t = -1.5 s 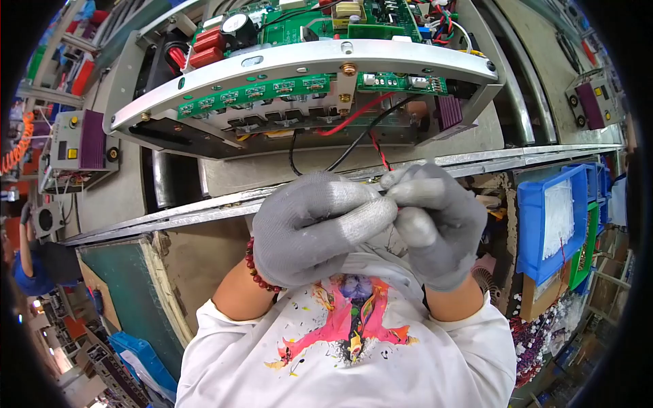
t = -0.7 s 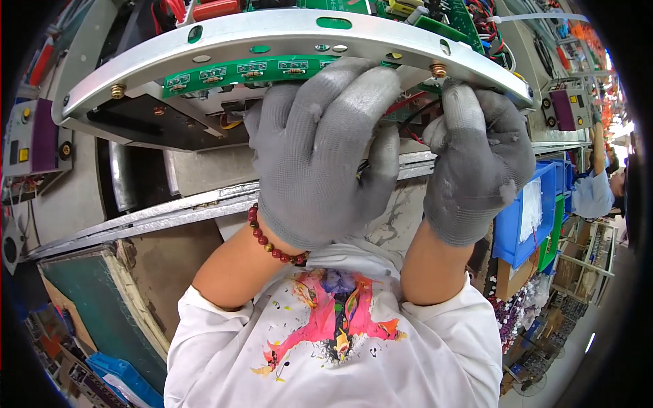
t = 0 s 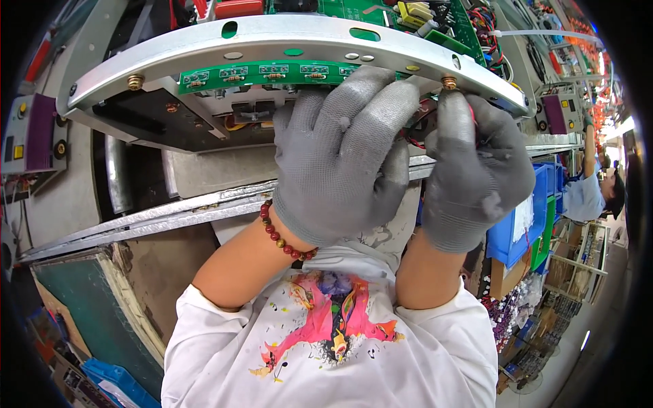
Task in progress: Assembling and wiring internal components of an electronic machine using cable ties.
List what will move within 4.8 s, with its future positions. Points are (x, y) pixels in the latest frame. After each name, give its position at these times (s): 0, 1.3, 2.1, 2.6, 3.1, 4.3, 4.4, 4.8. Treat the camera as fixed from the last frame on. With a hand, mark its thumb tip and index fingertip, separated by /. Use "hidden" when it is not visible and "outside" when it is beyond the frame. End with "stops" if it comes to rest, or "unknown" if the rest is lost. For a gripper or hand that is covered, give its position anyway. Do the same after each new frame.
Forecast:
twisted red and black wire: (420, 117) (381, 118) stops
multicolored wire harness with white connector: hidden hidden (437, 170) (452, 167) (459, 149) (488, 102) (491, 105) (495, 111)
white cable tie: hidden hidden (392, 143) (404, 136) hidden hidden hidden hidden
left hand: (379, 138)/(398, 83) (537, 76)/(491, 24) (486, 28)/outside (388, 160)/(418, 128) (427, 169)/(449, 130) (444, 111)/(501, 75) (436, 108)/(499, 69) (436, 108)/(505, 75)
right hand: (448, 99)/(448, 101) (377, 122)/(381, 96) (398, 200)/(410, 189) (422, 161)/(429, 142) (404, 154)/(422, 123) (459, 107)/(477, 98) (459, 106)/(477, 99) (463, 102)/(475, 103)

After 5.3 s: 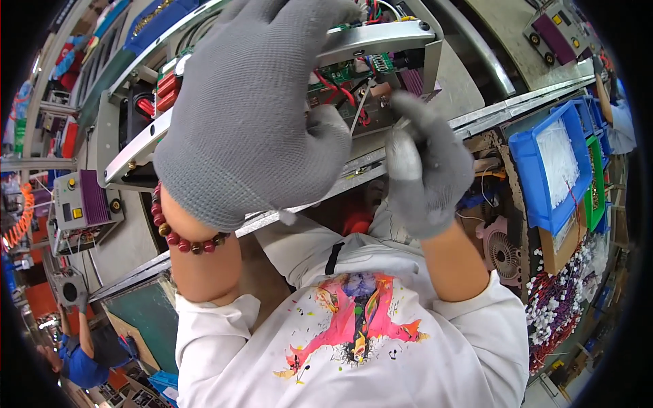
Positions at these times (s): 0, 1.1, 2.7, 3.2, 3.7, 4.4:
twisted red and black wire: (349, 99) (349, 99) (349, 99) (349, 99) (355, 101) (331, 102)
white cable tie: (359, 110) (327, 124) (307, 124) stops
thick red and black wire pair: (307, 123) (307, 123) hidden hidden (350, 131) (347, 112)
left hand: (331, 99)/(374, 16) (297, 80)/(292, 64) (265, 212)/(245, 183) (377, 133)/(322, 92) (364, 137)/(351, 124) (348, 131)/(336, 119)
right hand: (387, 136)/(391, 106) (359, 115)/(344, 149) (558, 182)/(558, 166) (586, 143)/(586, 140) (414, 143)/(413, 130) (367, 128)/(356, 124)

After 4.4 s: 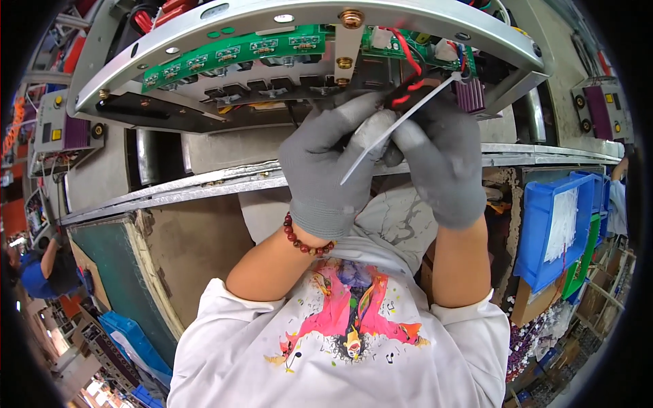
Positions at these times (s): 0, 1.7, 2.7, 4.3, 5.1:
twisted red and black wire: (413, 87) (417, 94) hidden (403, 89) (472, 91)
white cable tie: hidden hidden hidden (526, 223) (484, 126)
thick red and black wire pair: (393, 98) (388, 97) hidden (354, 120) (399, 130)
left hand: (387, 121)/(375, 100) (377, 128)/(369, 98) (265, 80)/(278, 56) (351, 142)/(350, 115) (363, 120)/(349, 105)
right hand: (406, 124)/(393, 114) (382, 135)/(398, 123) (338, 104)/(341, 102) (532, 223)/(527, 220) (436, 114)/(455, 97)

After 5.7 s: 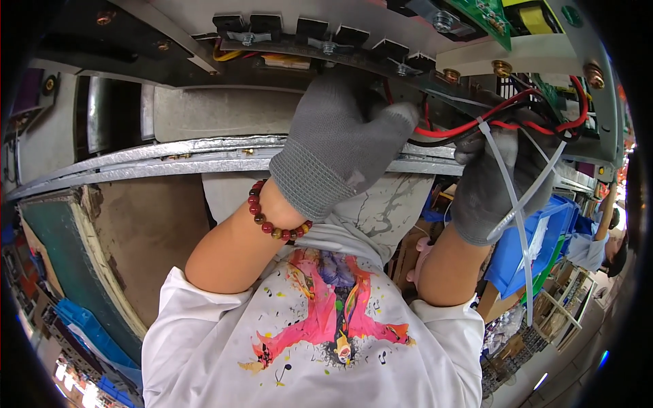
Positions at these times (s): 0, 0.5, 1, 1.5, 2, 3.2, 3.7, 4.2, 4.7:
white cable tie: (537, 147) (492, 146) (503, 138) (513, 129) hidden hidden (293, 65) (282, 82) (271, 99)
thick red and black wire pair: (444, 135) (427, 129) (403, 128) (427, 127) (434, 126) (347, 85) (299, 95) (298, 97) (256, 101)
left hand: (405, 108)/(393, 103) (409, 104)/(398, 97) (392, 94)/(391, 106) (392, 110)/(393, 96) (413, 94)/(408, 104) (324, 82)/(320, 72) (241, 96)/(233, 83) (249, 139)/(252, 140) (284, 172)/(290, 144)
right hand: (504, 120)/(518, 108) (447, 112)/(460, 104) (468, 123)/(471, 90) (443, 106)/(468, 82) (436, 92)/(455, 84) (364, 81)/(376, 68) (328, 96)/(333, 86) (319, 100)/(317, 93) (283, 103)/(296, 85)

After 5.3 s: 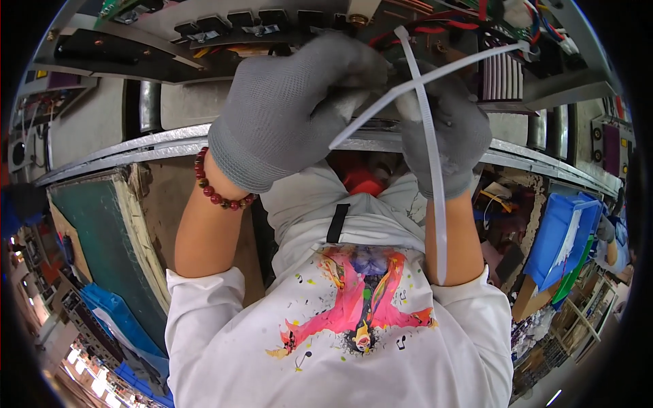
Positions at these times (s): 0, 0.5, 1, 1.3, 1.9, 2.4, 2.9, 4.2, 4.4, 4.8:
white cable tie: hidden hidden hidden hidden hidden hidden hidden (405, 55) (392, 51) (392, 71)
thick red and black wire pair: (383, 41) (369, 41) (356, 48) (350, 52) (350, 50) (364, 54) (372, 50) (427, 54) (411, 45) (403, 53)
left hand: (360, 95)/(366, 67) (377, 83)/(332, 26) (370, 93)/(367, 66) (356, 97)/(358, 65) (346, 98)/(327, 15) (343, 125)/(333, 54) (358, 67)/(359, 86) (388, 80)/(388, 55) (384, 82)/(384, 70) (372, 89)/(371, 63)
right hand: (393, 81)/(403, 71) (392, 87)/(401, 67) (382, 99)/(390, 71) (387, 96)/(390, 79) (388, 106)/(377, 77) (372, 100)/(364, 91) (364, 120)/(368, 104) (377, 85)/(383, 88) (366, 83)/(376, 91) (381, 92)/(383, 101)

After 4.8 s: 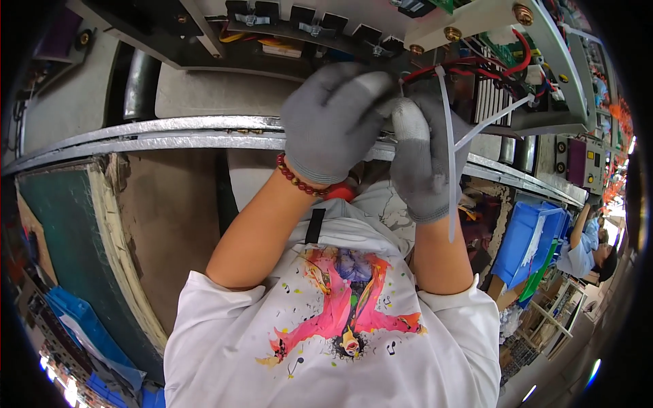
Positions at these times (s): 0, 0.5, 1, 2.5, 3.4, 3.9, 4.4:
open machine chassis with purple panel: (372, 36) (372, 36) (372, 36) (372, 36) (372, 36) (453, 18) (425, 3)
white cable tie: (401, 88) hidden hidden (367, 112) stops
thick red and black wire pair: (416, 74) (422, 76) (436, 74) (436, 74) hidden hidden hidden
left hand: (380, 101)/(388, 78) (391, 102)/(394, 81) (411, 91)/(402, 76) (314, 90)/(287, 59) (317, 78)/(296, 72) (513, 44)/(530, 25) (484, 26)/outside
right hand: (395, 106)/(391, 114) (392, 109)/(389, 114) (439, 140)/(453, 132) (362, 91)/(377, 78) (418, 128)/(419, 122) (467, 80)/(480, 68) (417, 70)/(448, 40)

